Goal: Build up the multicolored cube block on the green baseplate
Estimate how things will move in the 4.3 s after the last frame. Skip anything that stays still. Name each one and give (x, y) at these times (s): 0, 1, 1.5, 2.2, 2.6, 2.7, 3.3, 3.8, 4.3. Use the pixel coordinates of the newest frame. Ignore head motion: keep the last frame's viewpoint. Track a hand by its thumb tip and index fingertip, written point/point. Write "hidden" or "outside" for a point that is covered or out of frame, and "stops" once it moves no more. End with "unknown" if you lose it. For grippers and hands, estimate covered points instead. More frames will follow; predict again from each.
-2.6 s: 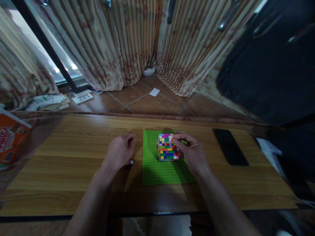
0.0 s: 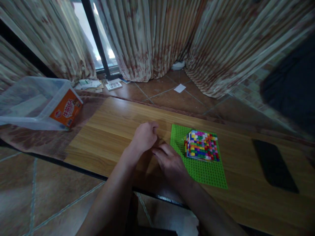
small white brick: hidden hidden (177, 139) (207, 133) (212, 137) (210, 138) (208, 137) (212, 137) (208, 137)
small yellow brick: hidden (164, 137) (171, 139) hidden hidden hidden hidden hidden hidden
small purple brick: hidden (168, 141) (175, 143) (172, 137) (172, 133) hidden hidden hidden hidden
small purple brick: hidden (166, 140) (173, 142) hidden hidden hidden hidden hidden hidden
left hand: (153, 129)/(159, 130) (170, 126)/(173, 135) (174, 128)/(182, 131) (176, 133)/(179, 129) (175, 132)/(176, 127) stops
right hand: (157, 155)/(149, 151) (176, 145)/(169, 136) (181, 141)/(175, 136) (210, 134)/(207, 133) (216, 137)/(212, 138) (214, 138)/(211, 139) (211, 138)/(209, 139) (214, 135)/(212, 134) (209, 135)/(210, 134)

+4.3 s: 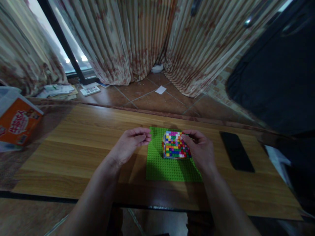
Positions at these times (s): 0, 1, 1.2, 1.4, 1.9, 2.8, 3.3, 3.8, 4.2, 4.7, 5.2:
small pink brick: hidden (150, 137) (154, 141) (156, 145) (156, 151) (185, 140) (182, 138) (183, 139) (183, 139) hidden hidden
small yellow brick: hidden hidden hidden hidden hidden hidden hidden hidden (146, 133) (148, 133) (156, 138)
small purple brick: hidden (150, 141) (152, 146) (154, 150) (148, 146) (139, 140) (139, 140) (141, 140) (143, 142) (143, 143) hidden
left hand: (150, 136)/(151, 132) (153, 141)/(156, 134) (157, 143)/(160, 137) (160, 147)/(164, 139) (161, 151)/(167, 142) (150, 129)/(146, 133) (149, 128)/(147, 132) (149, 128)/(148, 133) (150, 134)/(151, 133) (151, 135)/(152, 134) (161, 139)/(156, 145)
right hand: (181, 135)/(183, 133) (175, 142)/(173, 140) (171, 144)/(167, 141) (161, 149)/(158, 143) (160, 151)/(156, 149) (186, 138)/(185, 136) (184, 139)/(185, 137) (183, 139)/(186, 136) (184, 139)/(186, 135) (191, 133)/(191, 130) (174, 143)/(171, 138)

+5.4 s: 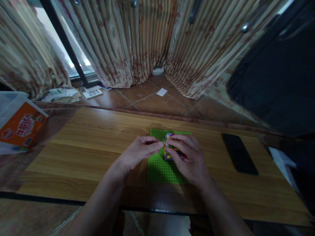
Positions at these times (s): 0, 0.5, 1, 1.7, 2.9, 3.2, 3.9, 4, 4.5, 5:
small yellow brick: (163, 144) (169, 146) (192, 136) (188, 139) (186, 138) (186, 138) hidden hidden hidden hidden
small purple brick: hidden hidden hidden (149, 137) (149, 137) (153, 138) (164, 145) (164, 146) (166, 150) (168, 149)
left hand: (165, 145)/(160, 151) (166, 143)/(164, 152) (150, 140)/(150, 132) (152, 132)/(151, 132) (151, 135)/(153, 132) (156, 140)/(155, 134) (165, 147)/(166, 143) (166, 149)/(167, 144) (166, 148)/(170, 142) (167, 147)/(170, 141)
right hand: (169, 149)/(165, 143) (172, 148)/(168, 146) (193, 137)/(193, 136) (187, 140)/(189, 141) (186, 137)/(188, 138) (187, 136)/(188, 138) (171, 150)/(166, 145) (167, 152)/(162, 146) (167, 153)/(164, 150) (170, 152)/(167, 149)

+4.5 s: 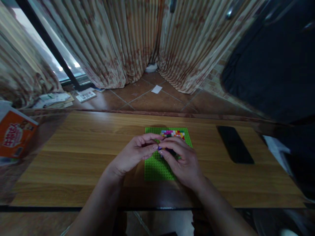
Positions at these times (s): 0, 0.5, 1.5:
small purple brick: (160, 148) (162, 147) (184, 137)
left hand: (160, 146)/(164, 139) (160, 145)/(164, 138) (148, 137)/(147, 131)
right hand: (161, 151)/(158, 148) (164, 150)/(160, 147) (184, 137)/(184, 136)

